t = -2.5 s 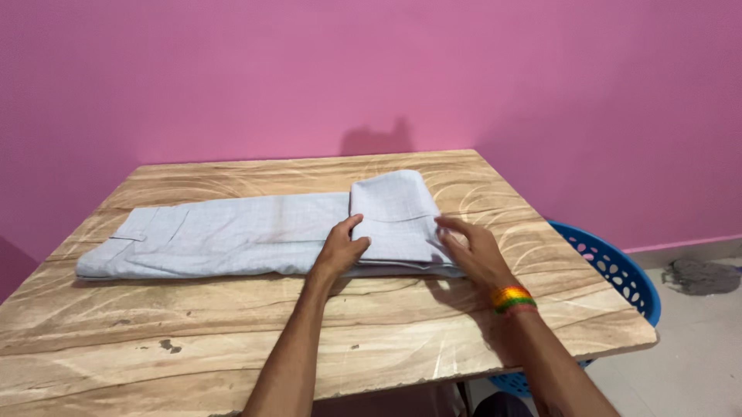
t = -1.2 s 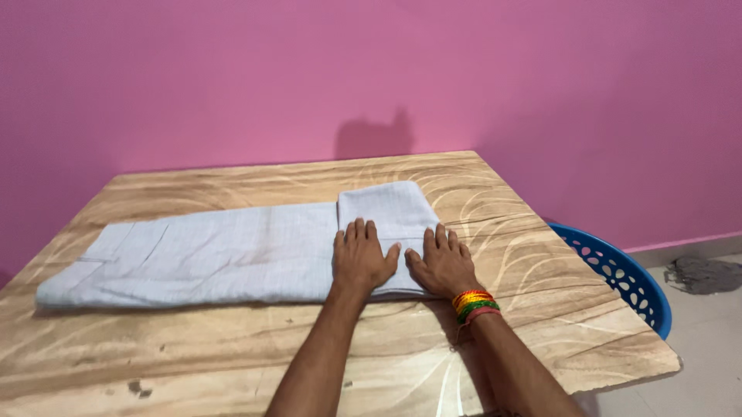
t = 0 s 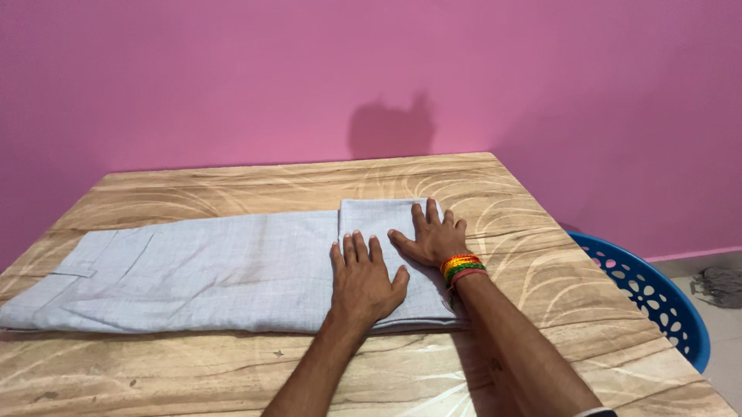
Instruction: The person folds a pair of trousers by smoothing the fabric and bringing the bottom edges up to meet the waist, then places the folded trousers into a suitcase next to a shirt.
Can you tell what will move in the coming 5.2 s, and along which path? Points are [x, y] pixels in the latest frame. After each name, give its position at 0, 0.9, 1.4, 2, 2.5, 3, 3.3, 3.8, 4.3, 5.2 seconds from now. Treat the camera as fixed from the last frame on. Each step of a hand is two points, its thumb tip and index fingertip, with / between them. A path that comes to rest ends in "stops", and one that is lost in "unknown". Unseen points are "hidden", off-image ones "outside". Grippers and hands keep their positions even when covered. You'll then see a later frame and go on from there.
light grey trousers: [243, 270] [258, 274] [266, 276] [258, 276] [258, 279] [256, 276] [257, 271] [249, 267] [258, 277] [247, 283]
left hand: [405, 271]/[369, 236] [374, 231]/[358, 207] [376, 235]/[361, 205] [377, 232]/[366, 206] [377, 232]/[362, 206] [376, 230]/[350, 205] [375, 229]/[349, 204] [396, 277]/[365, 243] [386, 285]/[369, 247] [371, 283]/[339, 250]
right hand: [391, 237]/[417, 204] [404, 229]/[426, 202] [370, 221]/[374, 204] [401, 216]/[429, 192] [389, 220]/[403, 197] [400, 228]/[417, 203] [415, 244]/[433, 218] [417, 238]/[435, 213] [378, 268]/[390, 241] [446, 287]/[468, 253]

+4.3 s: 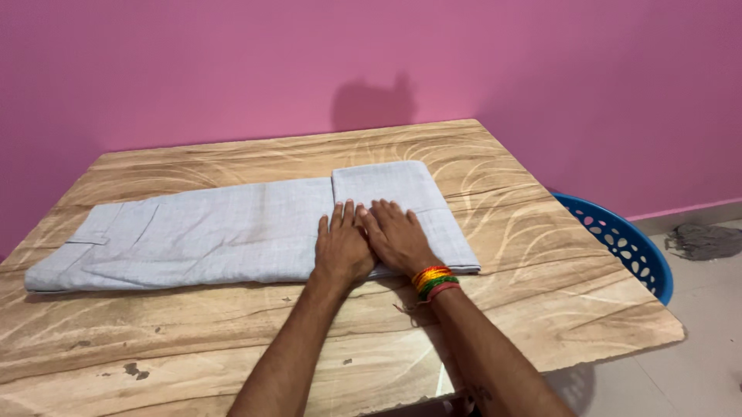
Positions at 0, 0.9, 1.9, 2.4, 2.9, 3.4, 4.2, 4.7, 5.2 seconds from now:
light grey trousers: [262, 232] [252, 238] [261, 235] [260, 236] [254, 232] [260, 234] [269, 236] [293, 229] [303, 235]
left hand: [375, 235]/[359, 204] [362, 232]/[332, 207] [356, 250]/[332, 219] [356, 250]/[334, 221] [371, 237]/[348, 207] [368, 208]/[344, 190] [358, 237]/[337, 211] [367, 225]/[353, 207] [373, 242]/[360, 217]
right hand: [367, 220]/[377, 199] [427, 235]/[446, 208] [345, 214]/[350, 191] [355, 222]/[365, 199] [409, 215]/[422, 191] [410, 211]/[424, 187] [448, 214]/[454, 215] [467, 201]/[467, 205] [460, 196]/[463, 209]

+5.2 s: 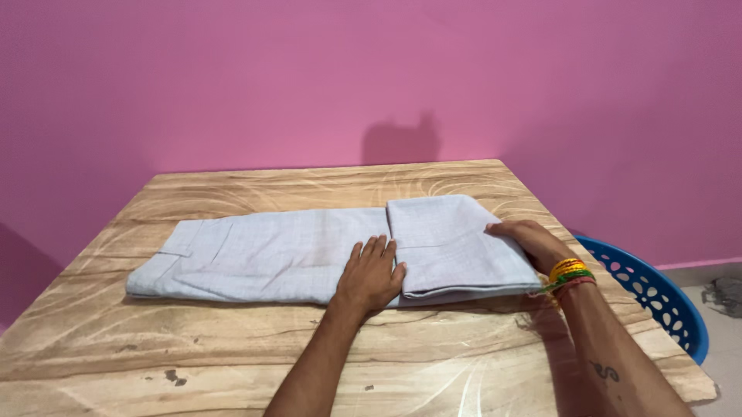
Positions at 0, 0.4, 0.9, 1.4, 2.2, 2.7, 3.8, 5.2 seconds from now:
light grey trousers: [336, 254] [339, 257] [328, 271] [315, 264] [314, 261] [317, 268] stops
left hand: [403, 266]/[390, 240] [424, 269]/[409, 242] [364, 192]/[385, 205] [323, 249]/[317, 225] [326, 251]/[323, 228] [375, 268]/[347, 234] [387, 254]/[352, 227] [376, 222]/[373, 198]
right hand: [489, 227]/[491, 240] [474, 190]/[471, 196] [403, 195]/[406, 195] [403, 232]/[402, 218] [391, 242]/[405, 226] [395, 264]/[408, 238] [359, 225]/[387, 202] [379, 218]/[386, 201]

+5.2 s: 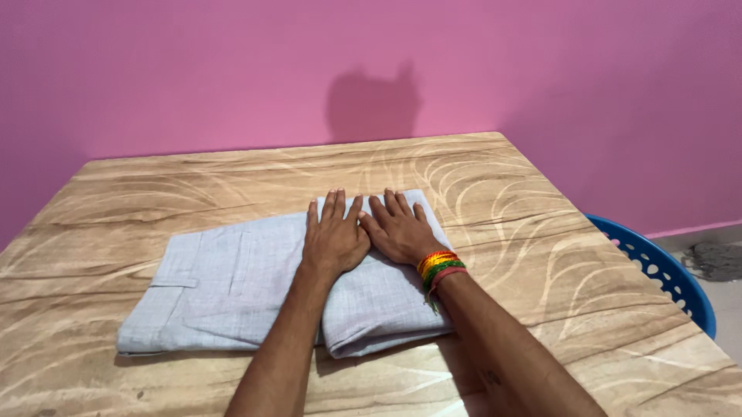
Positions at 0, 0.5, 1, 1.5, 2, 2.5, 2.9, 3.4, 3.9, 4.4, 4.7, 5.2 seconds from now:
light grey trousers: [297, 281] [295, 279] [294, 281] [292, 279] [293, 283] [289, 280] [297, 279] [312, 271] [346, 277] [355, 277] [346, 299] [351, 290]
left hand: [363, 226]/[357, 195] [360, 225]/[348, 197] [355, 232]/[327, 204] [370, 279]/[335, 241] [360, 269]/[335, 238] [383, 320]/[330, 264] [364, 288]/[319, 262] [376, 284]/[323, 242] [410, 296]/[353, 248] [395, 302]/[367, 254] [309, 270]/[301, 244] [272, 264]/[288, 271]
right hand: [365, 222]/[373, 198] [374, 228]/[383, 201] [379, 237]/[402, 205] [376, 248]/[386, 223] [386, 291]/[398, 252] [381, 274]/[411, 236] [427, 264]/[441, 241] [445, 243]/[450, 246] [471, 255]/[462, 265] [442, 214]/[435, 217] [417, 205]/[417, 210] [306, 213]/[323, 205]

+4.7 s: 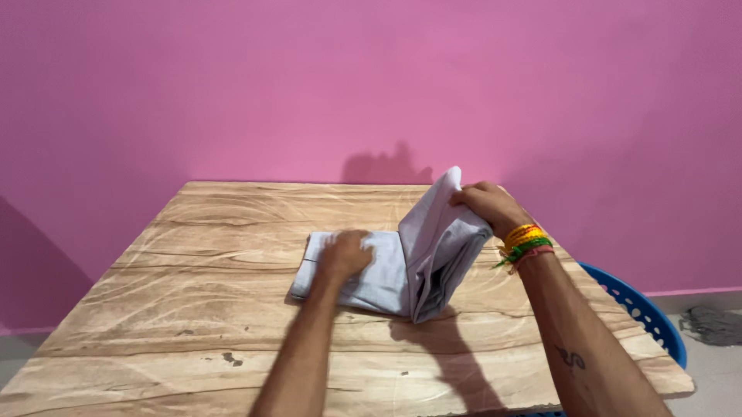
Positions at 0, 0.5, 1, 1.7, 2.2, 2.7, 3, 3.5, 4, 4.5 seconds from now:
light grey trousers: [403, 262] [401, 267] [410, 264] [410, 246] [416, 241] [423, 243] [422, 241] [420, 244] [415, 242] [405, 240]
left hand: [372, 250]/[365, 234] [344, 247]/[349, 258] [360, 243]/[361, 251] [369, 248]/[366, 232] [401, 251]/[392, 236] [400, 271]/[399, 249] [392, 268]/[388, 260] [384, 277]/[383, 271] [445, 258]/[440, 236] [432, 256]/[404, 233]
right hand: [455, 200]/[453, 206] [381, 204]/[390, 202] [386, 233]/[379, 217] [455, 238]/[447, 232] [454, 266]/[451, 246] [473, 266]/[465, 248] [467, 263]/[458, 254] [452, 265]/[459, 269] [453, 273]/[466, 253] [460, 278]/[465, 260]

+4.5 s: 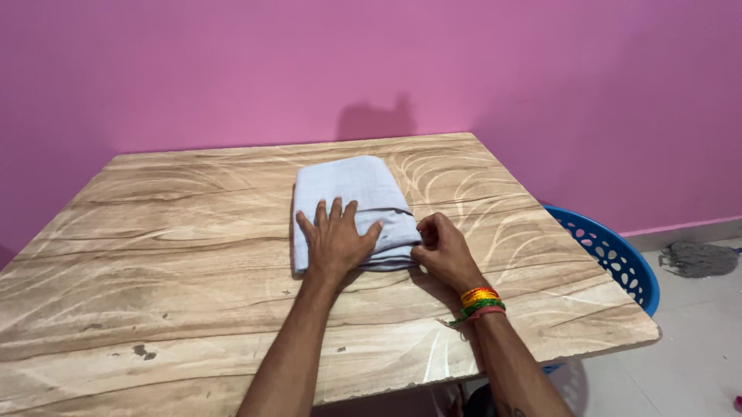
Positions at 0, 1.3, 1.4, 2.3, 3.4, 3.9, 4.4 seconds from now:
left hand: [384, 229]/[354, 204] [321, 235]/[313, 220] [313, 236]/[309, 225] [354, 216]/[338, 196] [328, 205]/[334, 197] [339, 185]/[339, 177] [336, 186]/[328, 165]
right hand: [416, 250]/[422, 229] [363, 223]/[365, 210] [365, 222]/[366, 209] [373, 216]/[380, 201] [352, 197]/[359, 185] stops

